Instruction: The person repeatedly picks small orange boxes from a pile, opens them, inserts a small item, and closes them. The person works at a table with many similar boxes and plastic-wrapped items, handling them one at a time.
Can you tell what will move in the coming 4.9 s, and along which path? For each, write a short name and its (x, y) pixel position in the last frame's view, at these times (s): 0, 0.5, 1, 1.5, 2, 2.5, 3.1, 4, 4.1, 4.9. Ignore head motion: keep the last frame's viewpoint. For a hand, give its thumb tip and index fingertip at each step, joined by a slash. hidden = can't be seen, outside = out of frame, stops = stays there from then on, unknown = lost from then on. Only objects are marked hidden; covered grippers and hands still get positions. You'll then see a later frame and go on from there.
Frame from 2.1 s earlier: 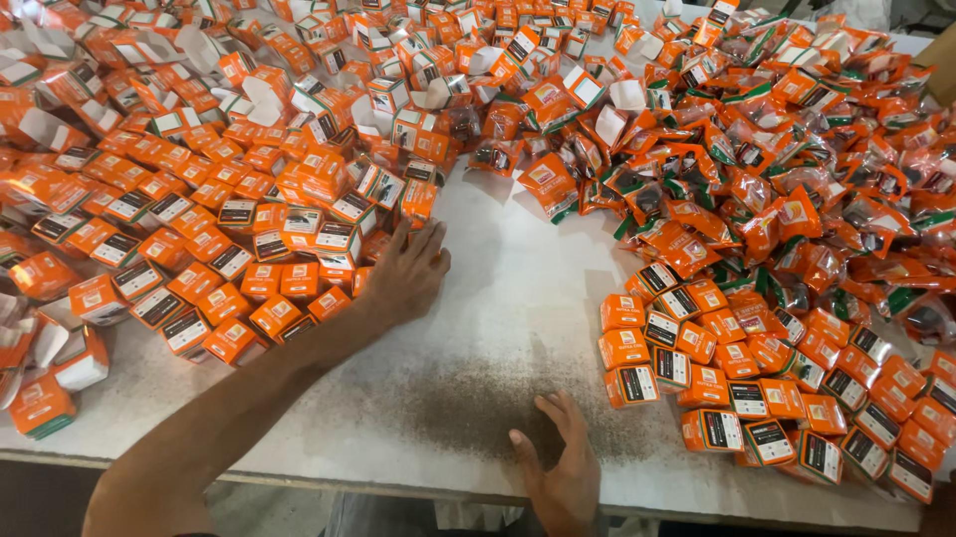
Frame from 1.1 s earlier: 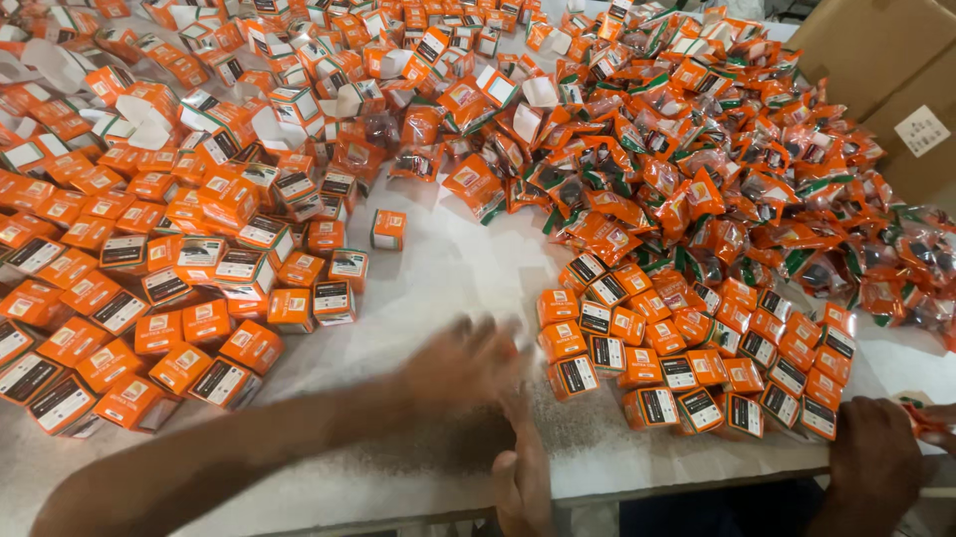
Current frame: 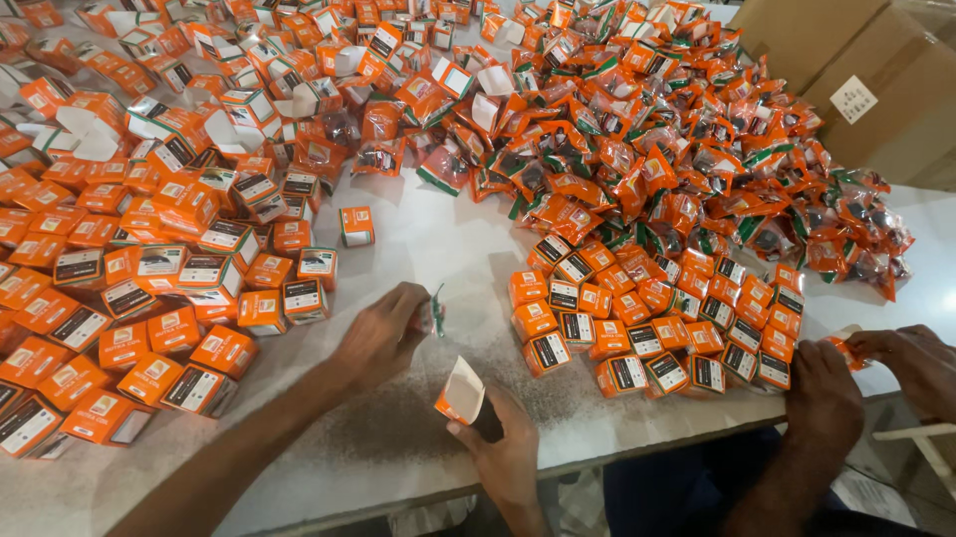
orange plastic-wrapped item: (429, 315) (464, 413) (455, 397) hidden hidden hidden hidden hidden hidden hidden
left hand: (419, 336)/(427, 300) (447, 417)/(466, 398) (459, 398)/(458, 368) (456, 390)/(467, 376) (454, 394)/(469, 368) (453, 414)/(468, 391) (428, 429)/(459, 400) (232, 84)/(204, 68) (245, 53)/(191, 33) (376, 149)/(372, 110)

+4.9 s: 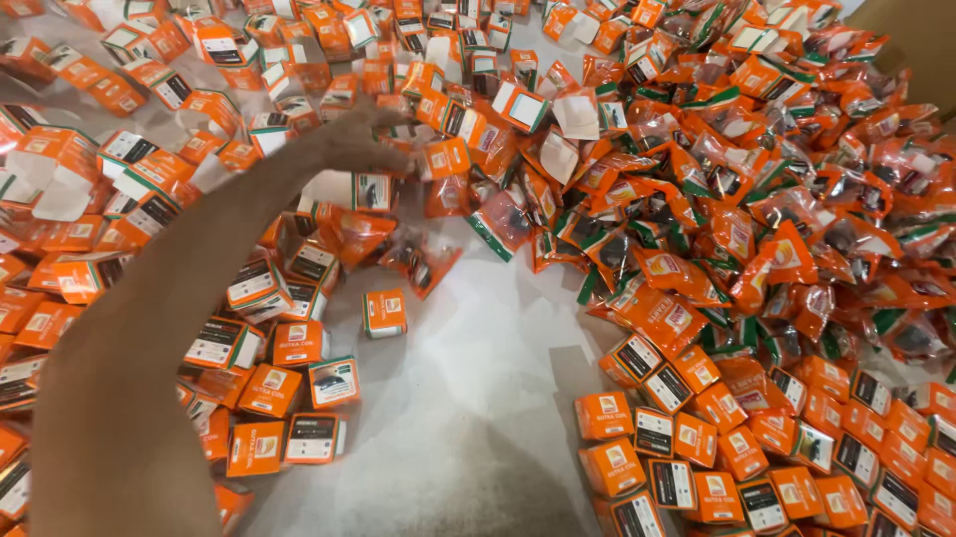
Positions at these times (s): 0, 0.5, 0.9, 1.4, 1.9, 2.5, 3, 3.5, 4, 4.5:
small orange box: hidden hidden hidden (431, 441) (431, 441) (526, 491) (492, 502) (504, 506) (493, 496) (492, 490)
orange plastic-wrapped item: (423, 264) (423, 264) (423, 264) (423, 264) (423, 264) (423, 264) (478, 390) outside outside outside
left hand: (410, 170)/(407, 119) (508, 92)/(494, 74) (437, 103)/(402, 48) (440, 186)/(411, 144) (445, 397)/(470, 326) (449, 449)/(483, 410) (463, 357)/(472, 335) (468, 513)/(491, 507) (472, 502)/(483, 484) (483, 468)/(487, 446)

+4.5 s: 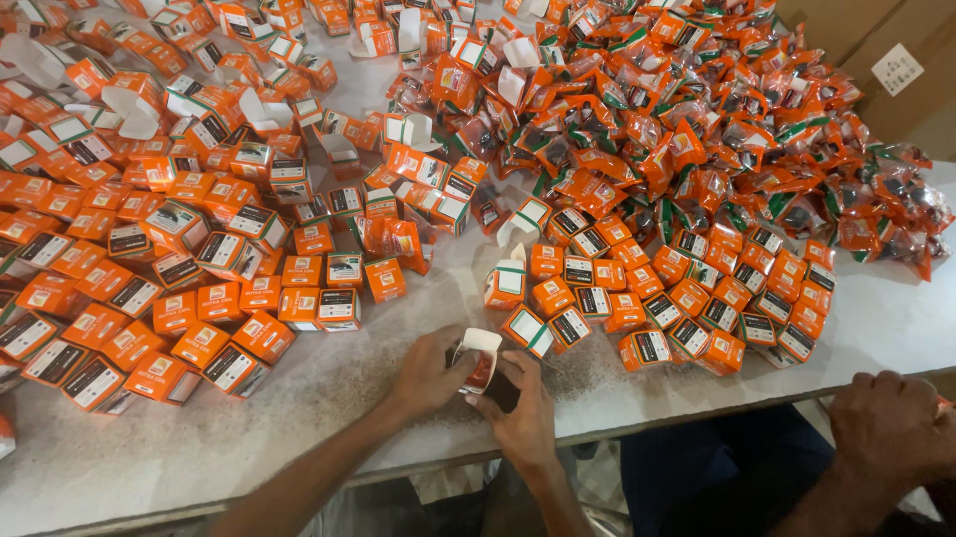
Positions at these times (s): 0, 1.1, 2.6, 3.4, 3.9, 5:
small orange box: (480, 365) (478, 380) (261, 265) stops
small orange box: (527, 330) (527, 330) (508, 331) (480, 363) (485, 370) (481, 362)
orange plastic-wrapped item: (402, 243) (402, 243) (402, 243) (404, 231) (470, 344) (478, 362)
left hand: (472, 356)/(475, 342) (464, 398)/(475, 370) (485, 350)/(505, 320) (401, 237)/(401, 227) (452, 358)/(453, 341) (485, 369)/(481, 351)
right hand: (468, 397)/(499, 349) (470, 395)/(507, 362) (494, 379)/(506, 359) (471, 389)/(501, 343) stops

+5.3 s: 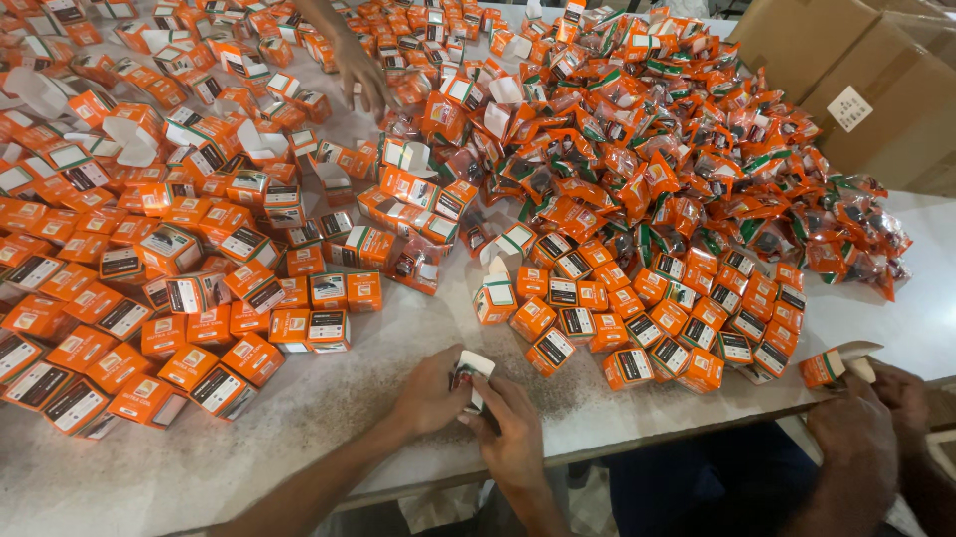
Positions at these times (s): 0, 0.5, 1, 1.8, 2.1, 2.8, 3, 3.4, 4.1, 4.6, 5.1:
small orange box: (472, 382) (470, 383) (471, 385) (472, 394) (477, 396) (276, 223) stops
small orange box: (496, 297) (496, 297) (496, 297) (496, 297) (496, 297) (496, 297) (501, 298) (480, 381) (476, 390) (479, 388) (463, 390)
orange plastic-wrapped item: (418, 264) (418, 264) (418, 264) (418, 264) (418, 264) (418, 264) (418, 264) (413, 260) (468, 405) (482, 397) (466, 395)
left hand: (470, 387)/(471, 373) (467, 382)/(479, 375) (471, 375)/(477, 375) (465, 410)/(472, 394) (451, 422)/(464, 410) (476, 329)/(474, 284) (493, 332)/(494, 284) (440, 303)/(438, 271) (445, 424)/(446, 408) (467, 410)/(472, 390) (463, 385)/(461, 375)
right hand: (461, 419)/(476, 377) (462, 416)/(474, 379) (465, 413)/(480, 380) (466, 412)/(503, 380) (464, 414)/(504, 381) (468, 405)/(505, 360) (485, 397)/(526, 357) (469, 402)/(503, 362) (461, 420)/(482, 376) (460, 419)/(483, 378) (450, 419)/(486, 375)

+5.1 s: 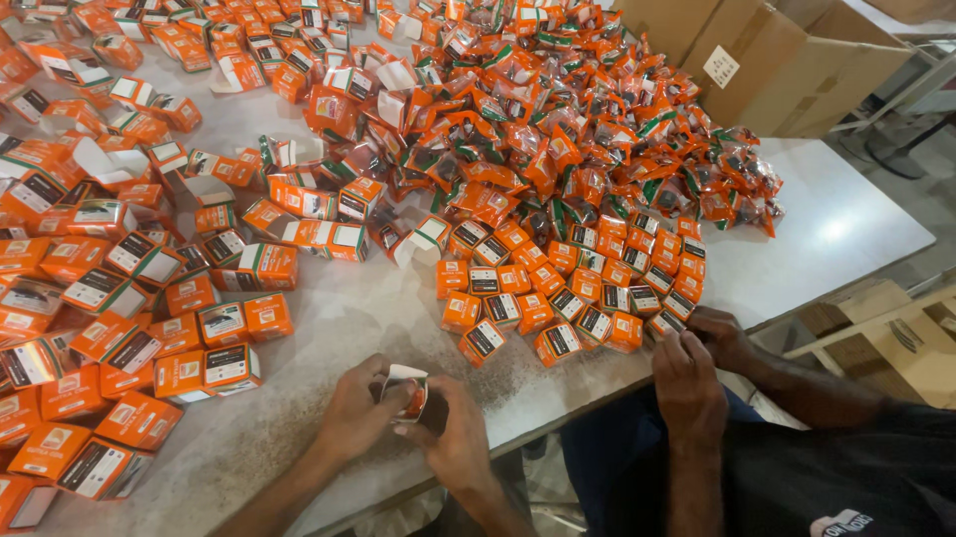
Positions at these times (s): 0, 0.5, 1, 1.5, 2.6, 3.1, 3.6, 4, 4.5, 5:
small orange box: (406, 395) (392, 403) (411, 402) (406, 399) (402, 398) (357, 372) (203, 300) stops
small orange box: (429, 234) (429, 234) (429, 234) (429, 234) (429, 234) (429, 234) (429, 234) (410, 383) (394, 404) (392, 404)
orange plastic-wrapped item: hidden hidden hidden (388, 228) (388, 228) (388, 228) (388, 228) (388, 228) (384, 230) (364, 355)
left hand: (407, 388)/(404, 378) (369, 397)/(387, 393) (395, 402)/(408, 381) (400, 417)/(404, 402) (395, 430)/(402, 408) (351, 397)/(360, 371) (409, 259)/(403, 229) (377, 362)/(402, 337) (375, 249)/(392, 225) (356, 371)/(354, 344)
right hand: (397, 427)/(427, 375) (393, 432)/(400, 392) (395, 425)/(412, 390) (397, 423)/(434, 394) (401, 426)/(415, 412) (398, 425)/(429, 363) (395, 425)/(431, 364) (393, 428)/(449, 364) (388, 434)/(412, 381) (376, 438)/(407, 383)

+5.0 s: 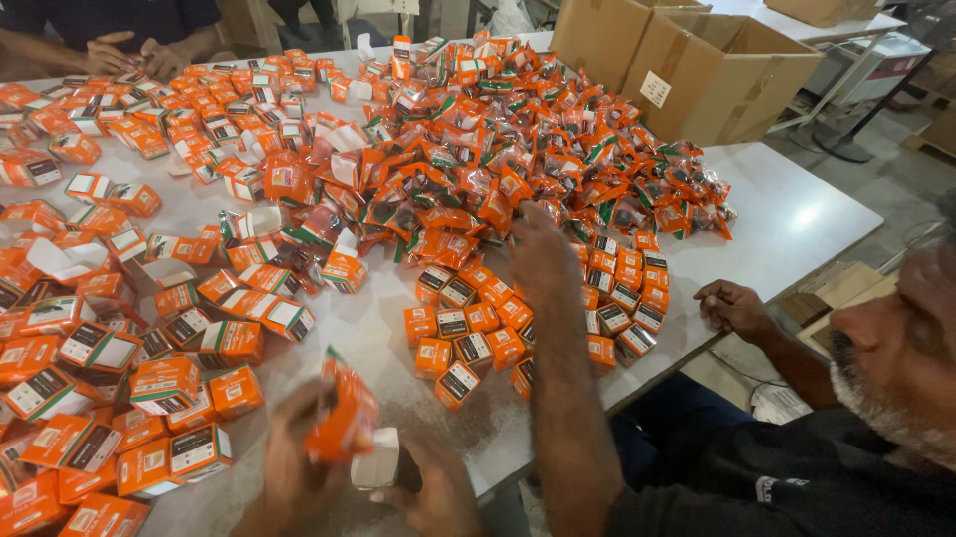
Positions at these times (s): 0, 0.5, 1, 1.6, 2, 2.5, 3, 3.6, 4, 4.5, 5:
small orange box: (378, 459) (386, 456) (386, 447) (383, 449) (385, 448) (393, 448) (419, 447) (427, 440) (424, 443) (38, 406) (68, 383)
orange plastic-wrapped item: (344, 413) (383, 468) (389, 455) (385, 454) hidden hidden hidden hidden hidden hidden hidden
left hand: (342, 430)/(337, 402) (362, 491)/(369, 453) (383, 458)/(385, 431) (387, 446)/(380, 435) (388, 446)/(389, 433) (387, 441)/(397, 435) (410, 461)/(420, 427) (417, 471)/(419, 455) (409, 486)/(418, 465) (137, 397)/(118, 355) (390, 280)/(360, 242)
right hand: (370, 498)/(396, 435) (393, 482)/(397, 436) (383, 485)/(400, 433) (377, 492)/(402, 428) (381, 491)/(390, 436) (401, 482)/(398, 440) (417, 469)/(429, 431) (420, 466)/(452, 426) (418, 469)/(447, 420) (403, 481)/(428, 411) (402, 487)/(426, 417)

